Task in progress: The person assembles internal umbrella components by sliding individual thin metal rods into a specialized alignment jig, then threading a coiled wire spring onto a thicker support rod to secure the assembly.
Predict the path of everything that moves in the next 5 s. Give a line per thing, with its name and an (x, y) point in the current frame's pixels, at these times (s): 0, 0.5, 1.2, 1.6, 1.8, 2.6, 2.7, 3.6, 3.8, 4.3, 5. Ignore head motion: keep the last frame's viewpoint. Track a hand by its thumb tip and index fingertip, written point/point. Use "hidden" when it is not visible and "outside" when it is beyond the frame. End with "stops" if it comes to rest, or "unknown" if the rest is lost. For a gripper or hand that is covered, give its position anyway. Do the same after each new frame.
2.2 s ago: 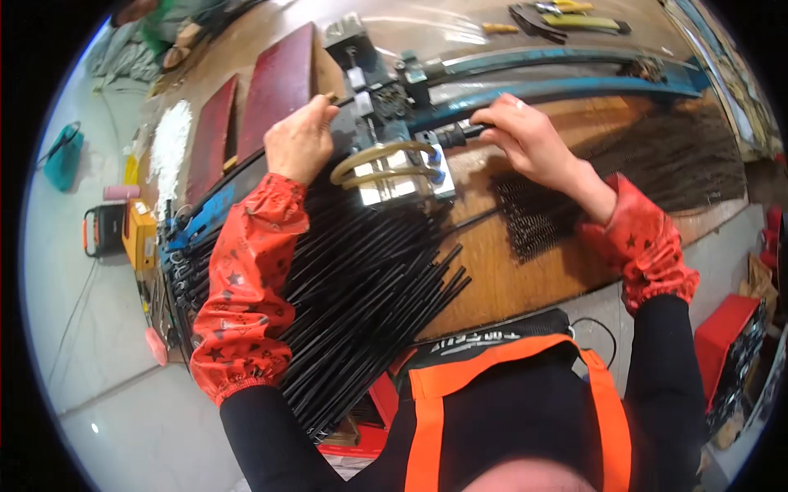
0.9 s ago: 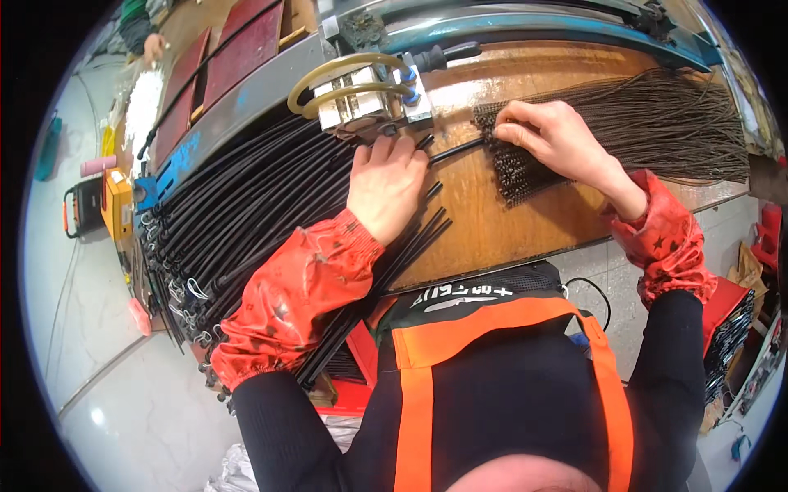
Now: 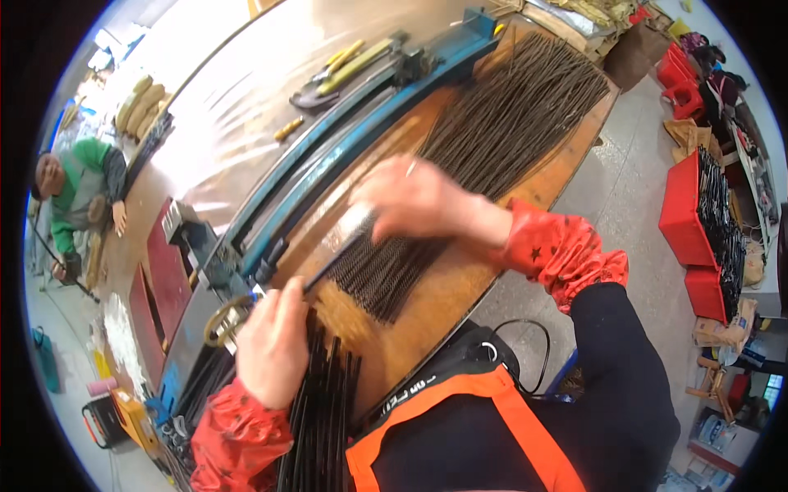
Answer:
black umbrella shaft rod: (261, 338) (237, 235) (189, 300) (186, 340) (206, 331) (120, 357) (127, 375) (147, 371) (148, 381) (143, 381) (171, 337)
long coiled wire spring: (449, 154) (454, 102) (366, 158) (324, 195) (340, 211) (190, 171) (168, 188) (175, 209) (154, 209) (119, 257) (268, 183)
left hand: (290, 309)/(293, 280) (295, 217)/(305, 176) (211, 283)/(213, 251) (218, 309)/(218, 282) (223, 318)/(222, 281) (123, 342)/(113, 332) (128, 366)/(119, 357) (149, 367)/(141, 360) (149, 374)/(140, 369) (145, 377)/(135, 371) (197, 286)/(192, 282)
right hand: (383, 214)/(365, 187) (394, 136)/(386, 102) (360, 189)/(345, 166) (319, 203)/(318, 191) (309, 226)/(294, 211) (184, 250)/(185, 248) (173, 260)/(174, 258) (182, 280)/(179, 273) (168, 267)/(166, 262) (187, 282)/(186, 280) (347, 97)/(344, 94)

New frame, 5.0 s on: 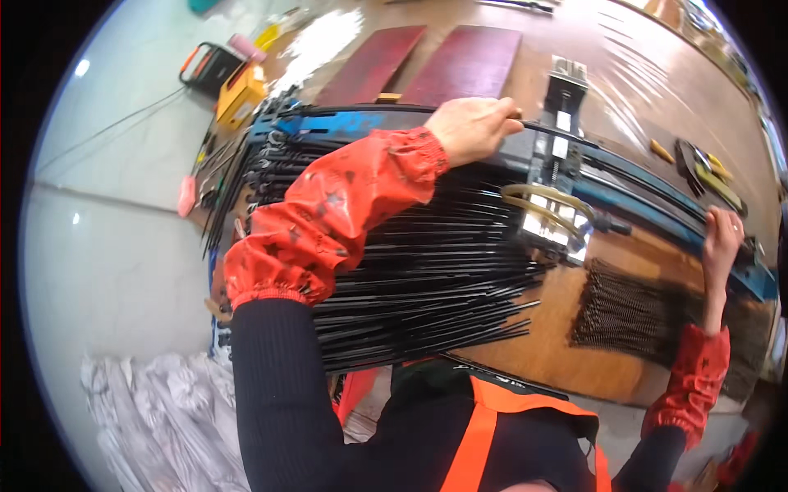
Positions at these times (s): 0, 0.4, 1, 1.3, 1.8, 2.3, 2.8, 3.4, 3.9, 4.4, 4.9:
black umbrella shaft rod: (437, 112) (436, 110) (466, 112) (468, 115) (400, 88) hidden hidden hidden (714, 126) stops
black umbrella shaft rod: hidden hidden hidden hidden hidden (394, 271) (489, 286) (538, 299) (659, 222) (666, 236) (656, 228)
long coiled wire spring: hidden hidden hidden hidden hidden hidden (663, 345) (674, 347) (716, 333) (722, 336) (725, 329)
left hand: (517, 128)/(512, 117) (520, 126)/(517, 119) (511, 120)/(503, 114) (506, 114)/(492, 112) (443, 100)/(455, 93) (431, 268)/(421, 265) (541, 300)/(538, 293) (580, 313)/(580, 308) (659, 245)/(699, 263) (670, 262)/(687, 266) (663, 257)/(687, 258)
right hand: (712, 213)/(713, 209) (712, 212)/(713, 206) (625, 235)/(631, 213) (611, 225)/(613, 210) (605, 308)/(616, 297) (611, 305)/(623, 303) (593, 317)/(594, 307) (607, 327)/(610, 306) (699, 288)/(716, 275) (718, 307)/(731, 304) (722, 297)/(726, 297)

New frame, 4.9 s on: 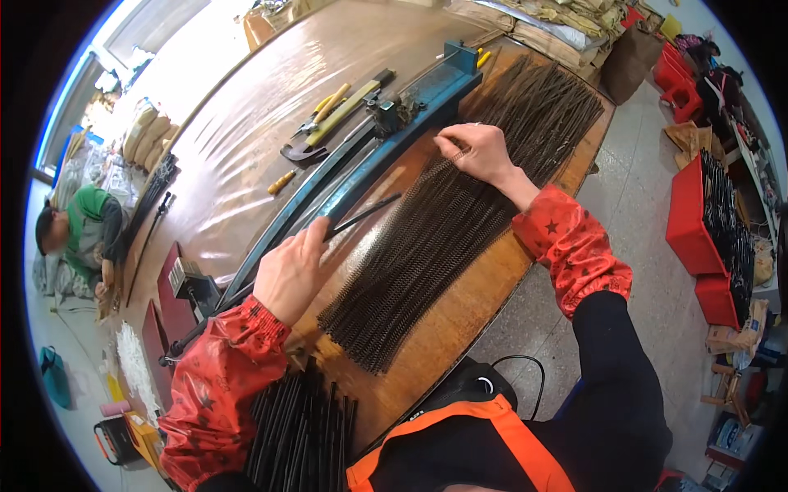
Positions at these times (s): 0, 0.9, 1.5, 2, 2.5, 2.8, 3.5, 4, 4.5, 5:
black umbrella shaft rod: (277, 271) (271, 278) (280, 292) (289, 296) (282, 301) (283, 305) (285, 310) stops
long coiled wire spring: (474, 148) (474, 147) (488, 181) (507, 190) (506, 186) (509, 194) (522, 213) (522, 212) (523, 211) (528, 210)
left hand: (320, 257)/(331, 225) (317, 264)/(319, 242) (328, 272)/(334, 253) (333, 287)/(343, 267) (330, 295)/(339, 273) (332, 300)/(341, 278) (336, 306)/(345, 284) stops
right hand: (431, 149)/(434, 141) (433, 135)/(443, 137) (433, 194)/(431, 166) (587, 124)/(593, 136) (587, 105)/(589, 110) (588, 98)/(586, 103) (586, 92)/(578, 89) (583, 86)/(576, 92) (576, 87)/(575, 98) (574, 88)/(565, 90)

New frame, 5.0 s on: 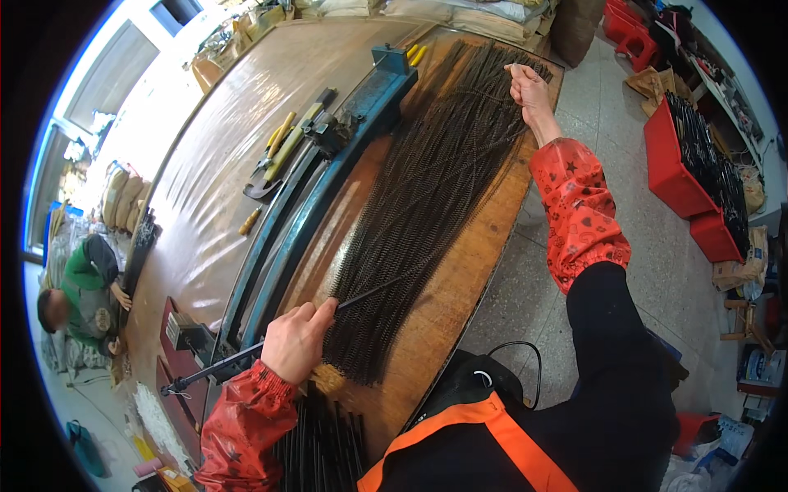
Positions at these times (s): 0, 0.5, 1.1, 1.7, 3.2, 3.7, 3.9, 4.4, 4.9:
black umbrella shaft rod: (286, 336) (286, 335) (243, 314) (233, 370) (186, 457) (193, 458) (202, 434) (207, 409) (207, 409)
long coiled wire spring: (486, 194) (482, 201) (429, 111) (384, 204) (158, 322) (201, 349) (235, 306) (248, 270) (239, 293)
left hand: (327, 323)/(332, 303) (328, 321)/(332, 301) (262, 300)/(263, 272) (261, 350)/(260, 327) (190, 456)/(175, 446) (197, 453)/(183, 443) (209, 414)/(199, 400) (217, 368)/(213, 364) (219, 368)/(216, 369)
right hand: (513, 64)/(505, 69) (508, 56)/(536, 44) (384, 121)/(386, 122) (331, 274)/(325, 262) (197, 365)/(197, 360) (224, 300)/(219, 305) (275, 205)/(273, 205) (294, 183)/(294, 177) (283, 222)/(259, 223)

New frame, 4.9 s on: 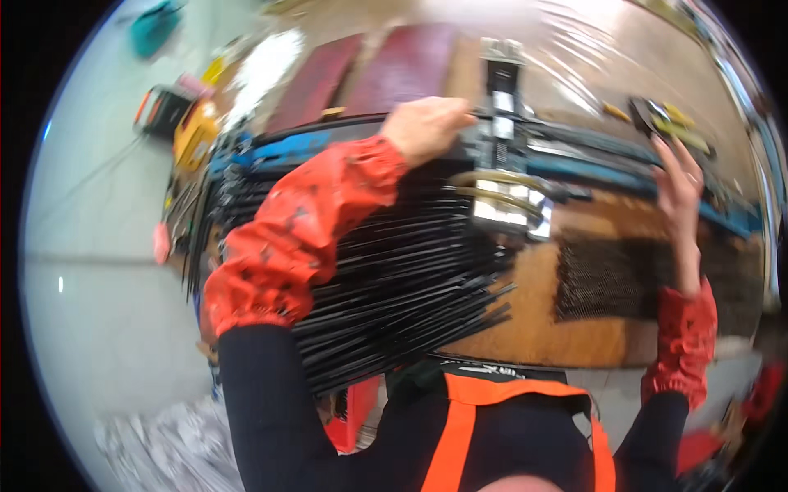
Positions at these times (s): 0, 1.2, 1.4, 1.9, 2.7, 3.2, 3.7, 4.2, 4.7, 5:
black umbrella shaft rod: (388, 117) (336, 74) hidden hidden hidden hidden hidden hidden outside outside
black umbrella shaft rod: hidden hidden hidden (384, 260) (393, 289) (368, 264) (363, 266) (414, 266) (560, 168) (563, 152)
long coiled wire spring: hidden hidden hidden (652, 271) (625, 281) (627, 286) (639, 293) (676, 281) (705, 270) (703, 249)
left hand: (469, 120)/(460, 116) (392, 91)/(400, 80) (405, 199)/(402, 197) (420, 252)/(413, 243) (496, 283)/(494, 268) (499, 277)/(499, 254) (488, 284)/(479, 281) (475, 257)/(490, 248) (570, 172)/(611, 171) (573, 164)/(608, 162)
right hand: (661, 170)/(658, 147) (582, 300)/(596, 282) (586, 278)/(597, 273) (576, 262)/(584, 261) (550, 269)/(549, 258) (547, 263)/(539, 250) (532, 273)/(540, 282) (581, 250)/(592, 221) (657, 213)/(678, 187) (654, 216)/(680, 182)

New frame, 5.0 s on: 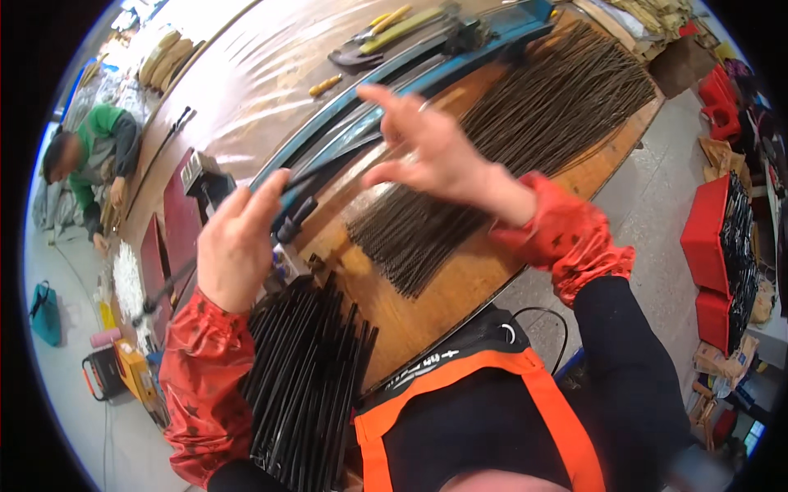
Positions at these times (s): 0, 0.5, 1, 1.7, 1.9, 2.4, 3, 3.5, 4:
black umbrella shaft rod: (240, 221) (211, 279) (216, 293) (147, 341) (152, 334) (180, 299) (192, 280) (197, 263) (201, 258)
long coiled wire spring: (462, 105) (384, 134) (361, 156) (184, 147) (137, 199) (304, 135) (311, 128) hidden hidden
left hand: (263, 212)/(279, 177) (229, 256)/(238, 221) (227, 274)/(226, 248) (149, 333)/(141, 328) (156, 331)/(150, 326) (207, 260)/(203, 249) (226, 234)/(221, 234) (220, 235)/(216, 234) (209, 237)/(205, 240)
right hand: (379, 146)/(364, 94) (361, 156)/(360, 144) (355, 161)/(332, 146) (206, 229)/(206, 215) (214, 240)/(221, 225) (400, 58)/(401, 55) (397, 59)/(392, 54) (339, 193)/(318, 176) (355, 214)/(347, 192)

